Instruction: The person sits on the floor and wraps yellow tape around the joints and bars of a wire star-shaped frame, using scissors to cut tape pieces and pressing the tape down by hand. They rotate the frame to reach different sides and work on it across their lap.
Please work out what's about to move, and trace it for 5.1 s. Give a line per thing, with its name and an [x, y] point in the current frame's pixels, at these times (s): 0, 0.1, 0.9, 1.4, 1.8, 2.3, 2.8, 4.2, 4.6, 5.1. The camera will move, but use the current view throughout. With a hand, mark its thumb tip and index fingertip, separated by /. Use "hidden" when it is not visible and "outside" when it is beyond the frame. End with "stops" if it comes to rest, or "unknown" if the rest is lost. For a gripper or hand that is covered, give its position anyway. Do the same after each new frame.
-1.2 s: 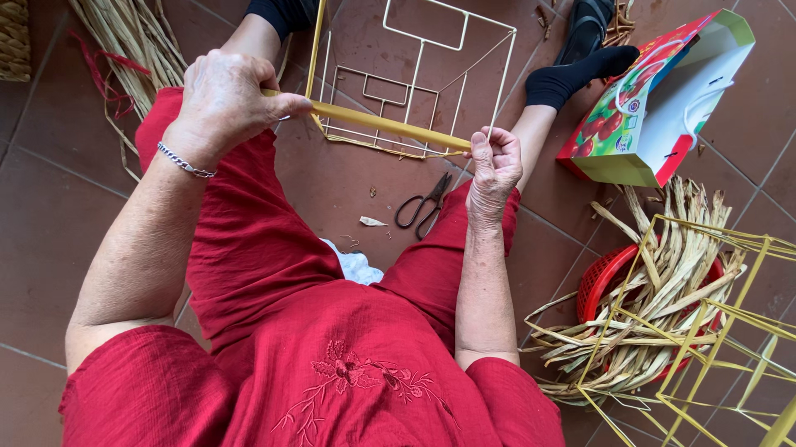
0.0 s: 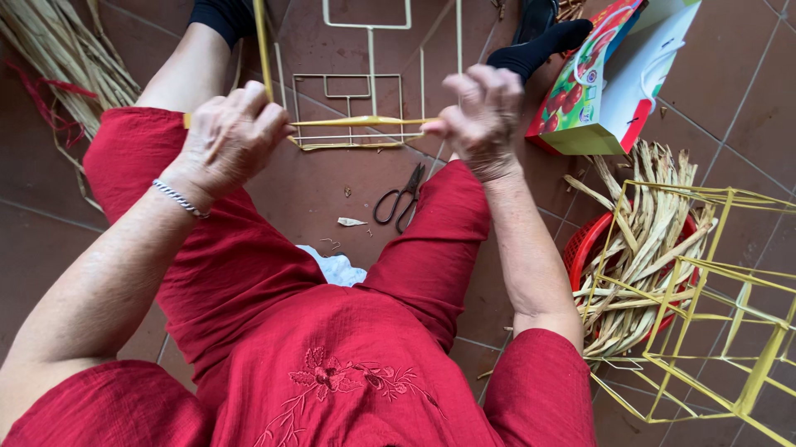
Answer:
wire frame partly wrapped in yellow tape: [363, 68] [366, 68] [367, 57] [365, 57] [361, 66] [359, 88] [362, 89] [378, 56] [378, 55] [380, 74]
roll of yellow tape: [189, 120] [201, 128] [271, 151] [267, 153] [265, 155] [266, 162] [313, 183] [334, 185] [332, 186] [304, 188]
black scissors: [402, 200] [402, 200] [402, 200] [402, 200] [402, 200] [398, 203] [397, 202] [381, 207] [377, 206] [391, 195]
left hand: [290, 129]/[276, 124] [298, 136]/[282, 131] [357, 160]/[349, 156] [354, 163]/[342, 161] [353, 166]/[334, 166] [355, 171]/[335, 173] [326, 192]/[308, 142] [336, 164]/[338, 163] [338, 165]/[340, 165] [319, 188]/[313, 183]
right hand: [419, 122]/[445, 115] [434, 120]/[459, 114] [414, 114]/[398, 105] [417, 109]/[401, 111] [426, 101]/[412, 102] [383, 196]/[399, 191] [383, 199]/[404, 186] [374, 228]/[372, 178] [362, 212]/[365, 175] [368, 191]/[383, 187]

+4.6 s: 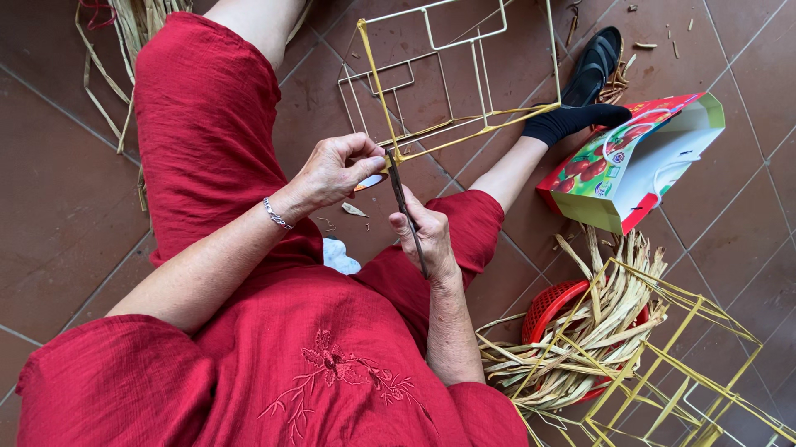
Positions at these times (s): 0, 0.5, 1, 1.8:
wire frame partly wrapped in yellow tape: [453, 75] [447, 92] [424, 93] [409, 128]
roll of yellow tape: [367, 179] [334, 170] [370, 158] [444, 133]
black scissors: [405, 214] [404, 203] [392, 204] hidden
left hand: [381, 161]/[381, 162] [349, 176]/[344, 168] [381, 193]/[381, 186] [471, 100]/[474, 97]
right hand: [389, 215]/[400, 180] [384, 191]/[396, 192] [381, 195]/[401, 189] [382, 188]/[383, 186]

